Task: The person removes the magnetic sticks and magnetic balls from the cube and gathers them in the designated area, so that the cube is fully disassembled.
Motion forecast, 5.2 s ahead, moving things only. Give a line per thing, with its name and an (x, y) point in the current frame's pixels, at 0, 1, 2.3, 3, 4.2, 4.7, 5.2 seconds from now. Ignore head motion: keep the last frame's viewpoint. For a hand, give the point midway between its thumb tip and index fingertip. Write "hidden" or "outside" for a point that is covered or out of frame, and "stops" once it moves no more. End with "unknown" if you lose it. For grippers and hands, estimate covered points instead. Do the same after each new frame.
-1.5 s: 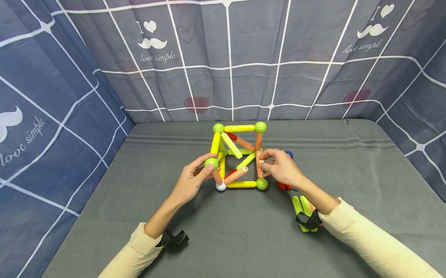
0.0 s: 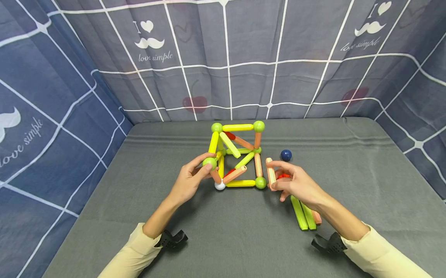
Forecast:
long peach magnetic stick: (271, 174) (304, 189) (318, 205) stops
right hand: (269, 177) (301, 186) (313, 197) (303, 184) (236, 174) (240, 176) (248, 173)

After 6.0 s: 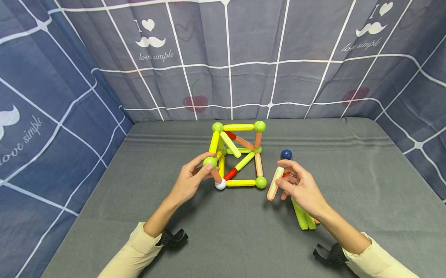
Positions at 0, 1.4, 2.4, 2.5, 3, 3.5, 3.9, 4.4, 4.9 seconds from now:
long peach magnetic stick: (275, 183) (328, 202) (323, 200) stops
long lime-green magnetic stick: (231, 144) (231, 144) (231, 144) (231, 144) (230, 144) (227, 145) (226, 146) (227, 146) (236, 153)
right hand: (276, 174) (323, 190) (303, 175) (287, 171) (234, 147) (227, 148) (225, 147) (224, 147) (234, 153)

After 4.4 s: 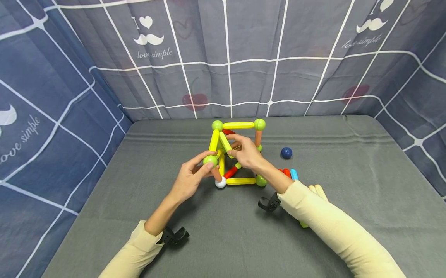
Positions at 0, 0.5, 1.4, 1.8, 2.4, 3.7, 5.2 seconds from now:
long lime-green magnetic stick: (226, 144) (236, 151) (281, 175) (319, 186) (332, 197) (333, 203) (329, 194)
green magnetic ball: (210, 161) (210, 161) (210, 161) (210, 161) (210, 161) (210, 161) (216, 170)
left hand: (213, 159) (213, 159) (213, 159) (213, 159) (213, 159) (213, 159) (218, 168)
right hand: (224, 145) (234, 151) (278, 170) (315, 181) (327, 190) (319, 192) (264, 178)

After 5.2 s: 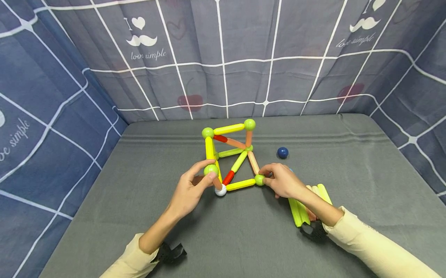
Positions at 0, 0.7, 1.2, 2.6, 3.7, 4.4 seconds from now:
magnetic stick-and-ball cube frame: (232, 158) (223, 164) (222, 164) (231, 173) stops
green magnetic ball: (211, 171) (228, 182) (226, 182) (262, 177) (272, 171) (312, 163)
short lime-green magnetic stick: hidden hidden hidden (246, 185) (254, 170) (300, 163)
long peach magnetic stick: (217, 183) (230, 193) (230, 194) (258, 191) (259, 186) (259, 186)
long yellow magnetic stick: (210, 150) (211, 166) (210, 165) (234, 178) stops
left hand: (213, 169) (212, 170) (200, 156) (215, 177) stops
right hand: (260, 179) (251, 169) (223, 180) (251, 181) (263, 173) (304, 163)

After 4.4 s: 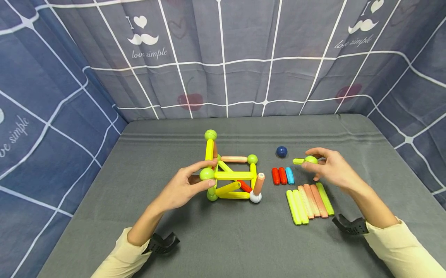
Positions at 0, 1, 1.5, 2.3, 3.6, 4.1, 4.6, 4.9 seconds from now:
green magnetic ball: (311, 161) (306, 163) (300, 166) (294, 151) stops
short lime-green magnetic stick: (299, 161) (301, 171) (296, 174) stops
long peach magnetic stick: (259, 184) (259, 184) (259, 184) (259, 184) (257, 180) (273, 180) (324, 188) (335, 197)
right hand: (303, 162) (297, 165) (292, 166) (292, 151) (255, 191) (269, 189) (319, 181) (329, 188)

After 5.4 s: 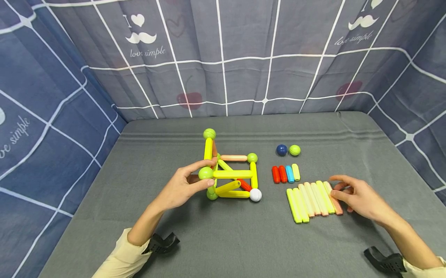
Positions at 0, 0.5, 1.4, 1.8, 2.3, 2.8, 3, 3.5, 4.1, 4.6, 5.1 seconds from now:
long yellow magnetic stick: (233, 175) (233, 175) (240, 178) (269, 172) (306, 171) (334, 174) (342, 177) (340, 197) stops
right hand: (330, 186) (286, 179) (246, 179) (275, 173) (314, 170) (339, 168) (344, 167) (337, 183) (327, 182) (258, 189) (233, 187)

